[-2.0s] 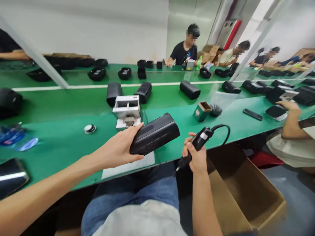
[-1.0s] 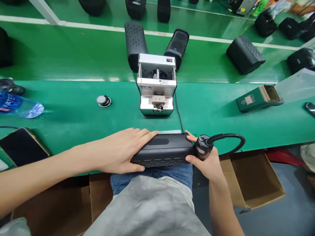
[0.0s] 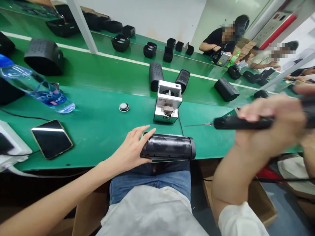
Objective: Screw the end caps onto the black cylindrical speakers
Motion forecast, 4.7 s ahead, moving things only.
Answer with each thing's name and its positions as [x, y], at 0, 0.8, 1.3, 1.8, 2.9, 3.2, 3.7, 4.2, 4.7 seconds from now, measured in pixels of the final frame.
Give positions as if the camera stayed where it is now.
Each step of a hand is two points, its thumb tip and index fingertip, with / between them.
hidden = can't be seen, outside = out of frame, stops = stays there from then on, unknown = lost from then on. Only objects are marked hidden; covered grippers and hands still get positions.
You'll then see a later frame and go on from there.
black corded electric screwdriver: hidden [198, 57] [193, 62] [199, 57] [151, 88] [147, 94] [159, 88] [205, 57] [203, 62]
left hand: [150, 156]/[158, 132] [153, 160]/[149, 129] [153, 160]/[149, 129] [154, 161]/[149, 129] [153, 159]/[151, 135] [153, 154]/[150, 136] [153, 157]/[150, 135] stops

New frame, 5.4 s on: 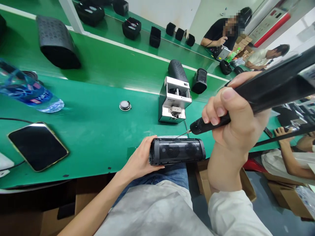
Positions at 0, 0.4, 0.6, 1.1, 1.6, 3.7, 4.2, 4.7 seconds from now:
black cylindrical speaker: [177, 151] [161, 147] [161, 144] [177, 151] stops
black corded electric screwdriver: [256, 97] [246, 101] [242, 103] [234, 107] [236, 66] hidden [264, 109] [242, 65]
left hand: [162, 164]/[158, 137] [165, 167]/[161, 138] [164, 164]/[161, 138] [164, 167]/[158, 139] [161, 163]/[158, 138] [167, 173]/[160, 138] [162, 165]/[158, 137] [161, 165]/[158, 138]

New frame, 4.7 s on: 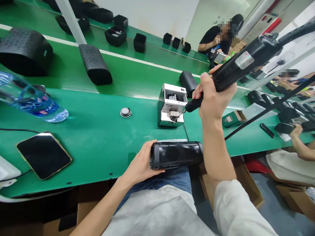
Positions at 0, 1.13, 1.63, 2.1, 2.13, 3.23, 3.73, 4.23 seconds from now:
black corded electric screwdriver: [229, 72] [230, 83] [283, 131] [283, 137] [284, 137] hidden hidden hidden
left hand: [162, 169]/[158, 142] [163, 167]/[159, 141] [163, 166]/[159, 141] [163, 166]/[158, 141] [163, 166]/[158, 141] [165, 174]/[159, 142] [166, 181]/[160, 143] [165, 171]/[159, 141]
right hand: [203, 67]/[209, 75] [206, 82]/[214, 81] [271, 121]/[290, 116] [283, 128]/[303, 123] [284, 128]/[301, 124] unknown

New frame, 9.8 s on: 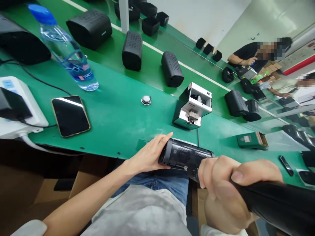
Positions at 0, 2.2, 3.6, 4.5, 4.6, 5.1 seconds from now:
black corded electric screwdriver: [256, 195] hidden [298, 82] [290, 87] [295, 81] [279, 84]

